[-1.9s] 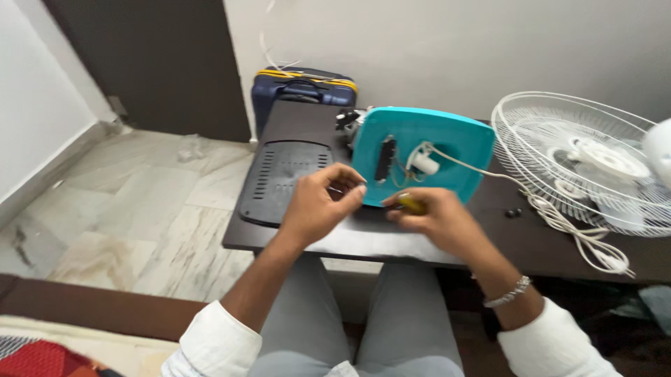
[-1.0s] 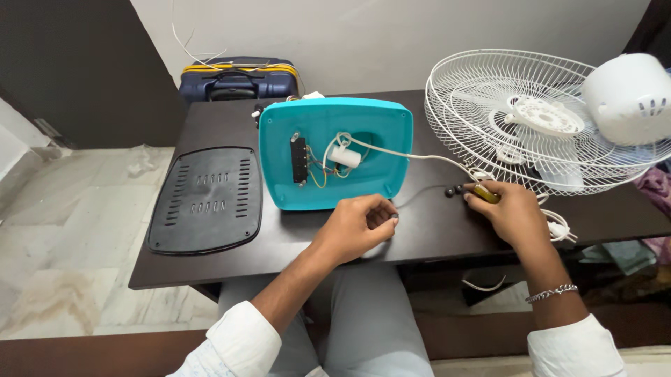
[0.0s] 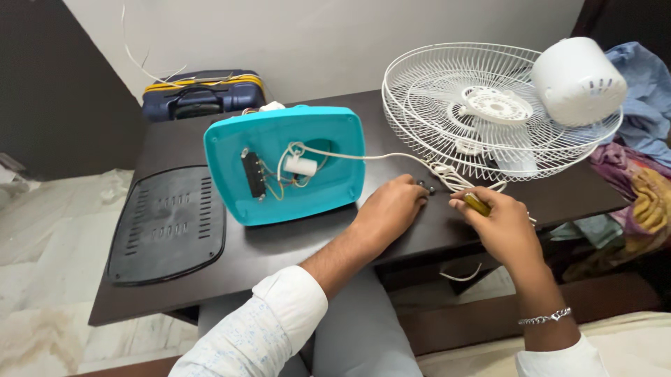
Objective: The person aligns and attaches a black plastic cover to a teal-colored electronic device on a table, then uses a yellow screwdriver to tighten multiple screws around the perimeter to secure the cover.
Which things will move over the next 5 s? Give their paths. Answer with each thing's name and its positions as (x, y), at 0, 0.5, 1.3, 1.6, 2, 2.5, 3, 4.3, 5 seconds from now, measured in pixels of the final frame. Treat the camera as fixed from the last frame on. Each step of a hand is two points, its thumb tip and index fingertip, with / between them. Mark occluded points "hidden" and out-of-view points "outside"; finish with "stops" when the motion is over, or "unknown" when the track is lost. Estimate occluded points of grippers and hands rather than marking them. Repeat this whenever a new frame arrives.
black vented plastic cover: (168, 224) (168, 224) (168, 224) (166, 228) (132, 226) (122, 275) (275, 167) (296, 167) (291, 170)
yellow screwdriver: (476, 203) (457, 190) (207, 241) (204, 246) (208, 244) (253, 304) (358, 223) (392, 169) (386, 173)
left hand: (425, 201)/(427, 196) (419, 203)/(413, 198) (139, 220)/(94, 205) (127, 229)/(120, 224) (80, 224)/(86, 211) (33, 233)/outside (184, 211)/(176, 175) (225, 178)/(211, 155) (215, 171)/(205, 153)
right hand: (454, 204)/(457, 195) (430, 187)/(435, 181) (201, 244)/(187, 230) (210, 246)/(192, 238) (187, 252)/(189, 244) (236, 210)/(199, 263) (323, 208)/(334, 196) (368, 160)/(374, 144) (359, 169)/(366, 150)

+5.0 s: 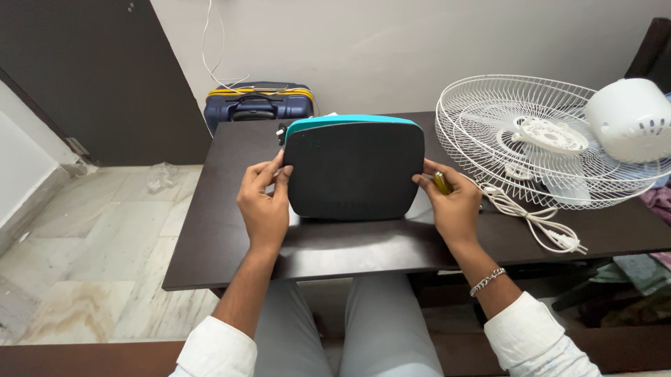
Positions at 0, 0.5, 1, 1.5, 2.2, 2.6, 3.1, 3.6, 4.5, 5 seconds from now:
black vented plastic cover: (354, 172) (354, 177) (304, 250) (296, 224) (325, 208) (347, 191) (355, 172) stops
yellow screwdriver: (442, 183) (450, 187) (404, 263) (379, 260) (430, 202) (450, 199) (456, 181) (448, 181) (449, 176) (449, 170)
left hand: (290, 166)/(284, 149) (287, 174)/(283, 160) (209, 239)/(198, 205) (286, 247)/(289, 235) (273, 179)/(263, 160) (290, 200)/(277, 172) (294, 181)/(284, 160) (294, 174)/(283, 155) (297, 174)/(289, 154) (301, 176)/(291, 151)
right hand: (416, 177)/(424, 160) (418, 183)/(431, 160) (373, 259)/(380, 250) (342, 256)/(345, 242) (393, 209)/(396, 186) (416, 194)/(421, 175) (425, 172)/(431, 156) (418, 171)/(424, 154) (424, 161)/(431, 153) (421, 155)/(430, 143)

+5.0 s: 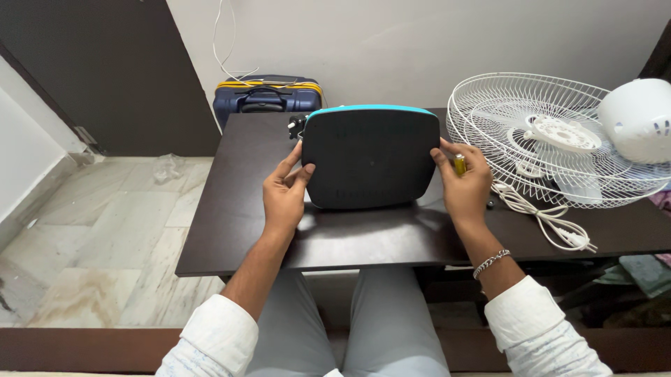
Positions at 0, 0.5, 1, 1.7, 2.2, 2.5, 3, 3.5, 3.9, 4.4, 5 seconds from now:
black vented plastic cover: (370, 159) (363, 160) stops
yellow screwdriver: (460, 164) (447, 161) (434, 157) (434, 160) (434, 161) (433, 163) (466, 159) (501, 199) (501, 197) (495, 197) (461, 155)
teal fan base: (370, 153) (364, 154) stops
left hand: (313, 167)/(304, 143) (303, 158)/(294, 124) (310, 136)/(309, 142) (341, 119)/(309, 97) (345, 120)/(323, 112) (345, 119)/(320, 106) (342, 117)/(320, 108) (340, 119)/(321, 105) (338, 118)/(320, 105) (340, 120)/(319, 110) (354, 137)/(332, 109)
right hand: (434, 149)/(442, 138) (427, 143)/(434, 135) (414, 144)/(415, 133) (415, 148)/(417, 135) (413, 148)/(419, 134) (413, 149)/(418, 135) (437, 147)/(439, 144) (481, 205)/(482, 197) (481, 209)/(483, 203) (474, 202)/(477, 188) (429, 149)/(426, 141)

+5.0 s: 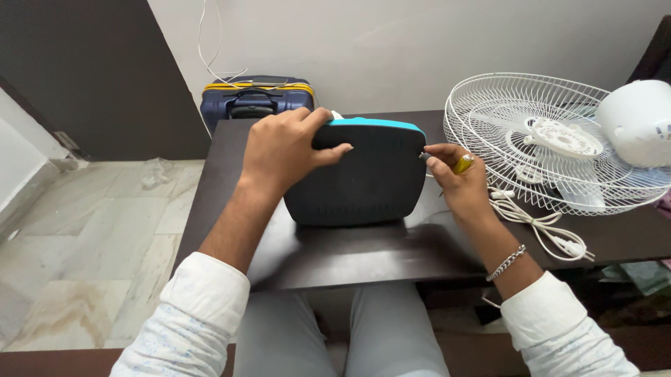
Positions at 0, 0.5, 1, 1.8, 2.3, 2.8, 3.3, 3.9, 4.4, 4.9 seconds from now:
yellow screwdriver: (462, 164) (460, 162) (468, 158) (462, 152) (458, 148) (459, 148) (462, 153) (473, 177) (455, 183) (453, 182)
black rubber foot with screw: (424, 156) (423, 148) (430, 142) (423, 141) stops
left hand: (349, 150)/(325, 120) (397, 157)/(372, 123) (412, 153)/(375, 120) (410, 152)/(374, 120) (410, 152)/(374, 121) (409, 150)/(377, 122) (422, 143)/(418, 130) stops
right hand: (428, 159)/(425, 150) (426, 151)/(425, 142) (433, 146)/(432, 137) (428, 143)/(426, 135) (423, 139)/(424, 132) (426, 139)/(426, 131) (429, 142)/(428, 136) (467, 166)/(457, 165) (436, 170)/(444, 157) (434, 167)/(440, 156)

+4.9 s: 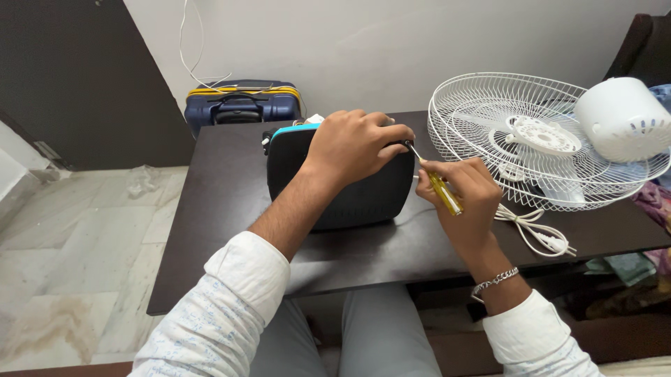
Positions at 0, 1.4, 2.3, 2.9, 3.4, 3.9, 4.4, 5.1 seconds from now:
yellow screwdriver: (439, 187) (414, 176) (417, 175) (420, 172) (417, 171) (421, 167) (423, 165) (417, 173)
right hand: (420, 172)/(425, 161) (391, 189)/(406, 168) (416, 196)/(411, 192) (414, 189)/(410, 190) (416, 194)/(407, 196) (423, 190)/(417, 183) (420, 185)/(417, 185) (408, 197)/(405, 201)

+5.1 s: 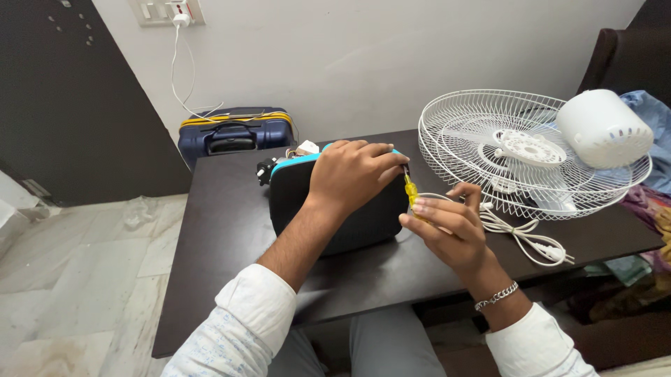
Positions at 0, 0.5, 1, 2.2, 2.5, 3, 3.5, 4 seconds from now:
right hand: (405, 218)/(403, 221) (403, 221)/(403, 222) (417, 211)/(417, 211) (404, 216)/(405, 218) (403, 211)/(407, 211) (406, 209)/(413, 206) (409, 216)/(409, 216) (418, 219)/(419, 214)

